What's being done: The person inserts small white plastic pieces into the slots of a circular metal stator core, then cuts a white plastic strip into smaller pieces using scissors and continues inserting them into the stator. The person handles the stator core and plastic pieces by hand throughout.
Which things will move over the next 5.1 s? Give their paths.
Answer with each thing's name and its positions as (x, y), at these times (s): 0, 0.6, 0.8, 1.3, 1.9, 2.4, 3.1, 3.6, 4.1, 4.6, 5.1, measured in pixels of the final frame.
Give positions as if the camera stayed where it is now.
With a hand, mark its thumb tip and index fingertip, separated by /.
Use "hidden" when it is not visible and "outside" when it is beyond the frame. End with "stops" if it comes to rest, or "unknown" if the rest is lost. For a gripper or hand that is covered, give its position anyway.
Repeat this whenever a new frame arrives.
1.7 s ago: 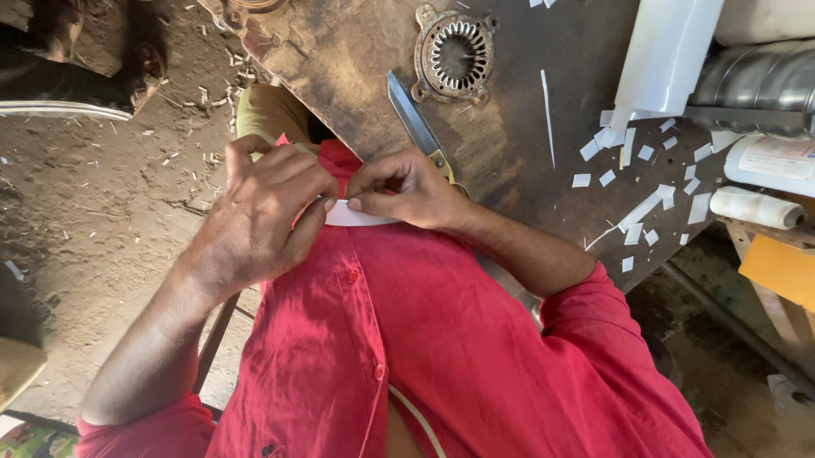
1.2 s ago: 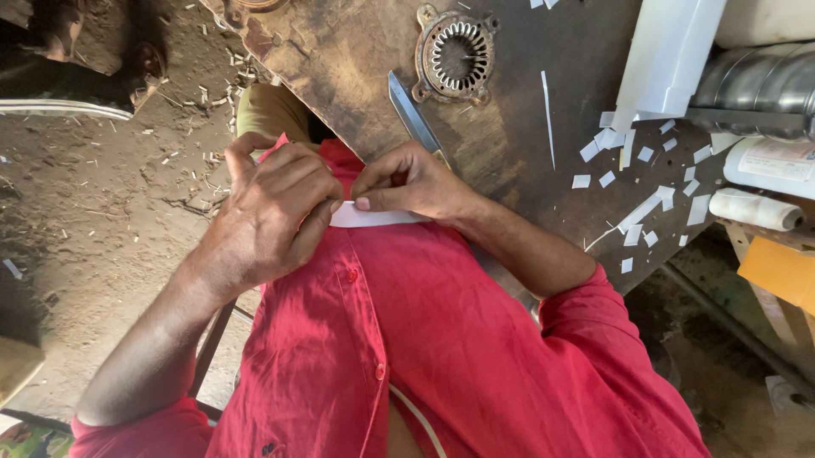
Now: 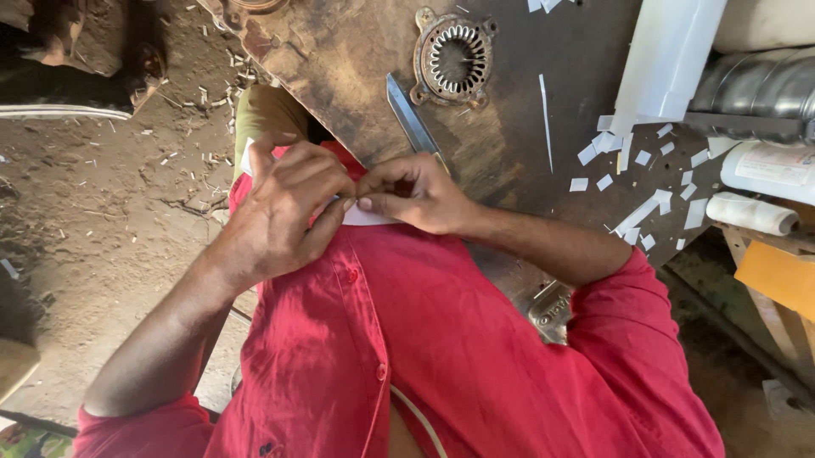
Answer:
long white plastic strip: (355, 216) (351, 220) (353, 221) (352, 217) (352, 217) (350, 217) (349, 218) (349, 220) (241, 160) (224, 159) (218, 159)
left hand: (344, 203)/(348, 200) (344, 207)/(346, 204) (344, 210)/(342, 207) (346, 208)/(342, 207) (344, 208)/(343, 207) (340, 200)/(342, 195) (335, 203)/(340, 199) (341, 208)/(340, 204) (339, 208)/(340, 201) (336, 208)/(338, 199) (331, 200)/(334, 183)

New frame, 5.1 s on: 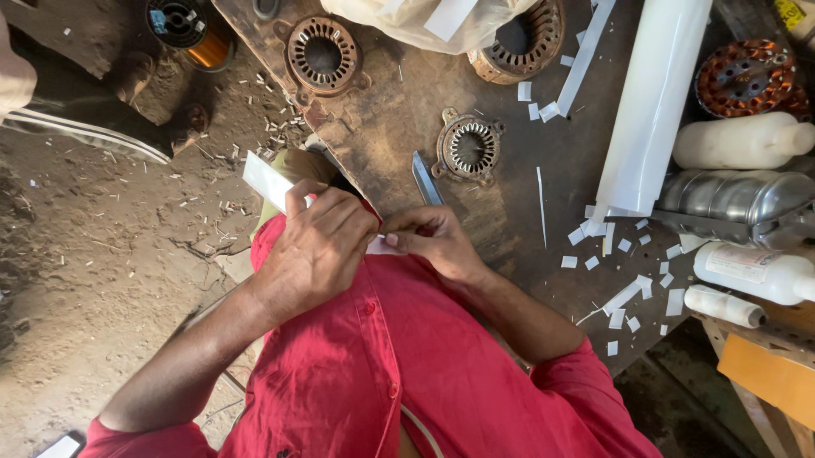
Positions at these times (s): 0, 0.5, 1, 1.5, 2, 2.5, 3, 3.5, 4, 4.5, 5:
long white plastic strip: (279, 193) (285, 175) (278, 168) (273, 170) (275, 168) (286, 167) (285, 166) (283, 170) (292, 169) (287, 169) (294, 169)
left hand: (366, 237)/(371, 224) (368, 225)/(372, 213) (369, 219)/(372, 209) (369, 218)/(371, 208) (367, 220)/(371, 209) (374, 218)/(376, 207) (371, 220)/(377, 207) (376, 220)/(378, 212) stops
right hand: (389, 238)/(382, 234) (387, 224)/(379, 220) (385, 219)/(383, 218) (390, 220)/(383, 212) (390, 222)/(380, 215) (385, 219)/(381, 217) (393, 220)/(387, 215) stops

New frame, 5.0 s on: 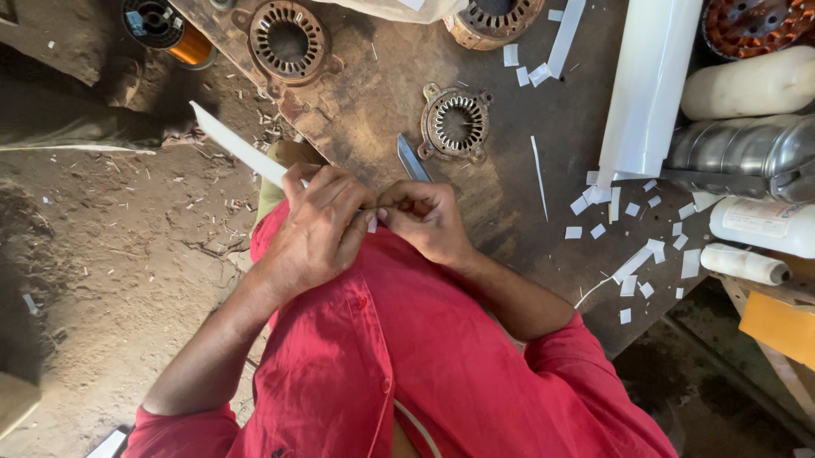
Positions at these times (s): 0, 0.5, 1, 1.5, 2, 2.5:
long white plastic strip: (271, 172) (294, 249) (263, 205) (366, 174) (386, 139) (378, 185)
left hand: (366, 216)/(367, 205) (162, 347)/(187, 341) (357, 194)/(360, 176) (353, 181)/(351, 169) (201, 164)/(208, 168) (353, 189)/(355, 186)
right hand: (382, 212)/(378, 211) (353, 205)/(348, 174) (387, 181)/(380, 171) (391, 173)/(383, 167) (446, 143)/(449, 147) (393, 188)/(394, 177)

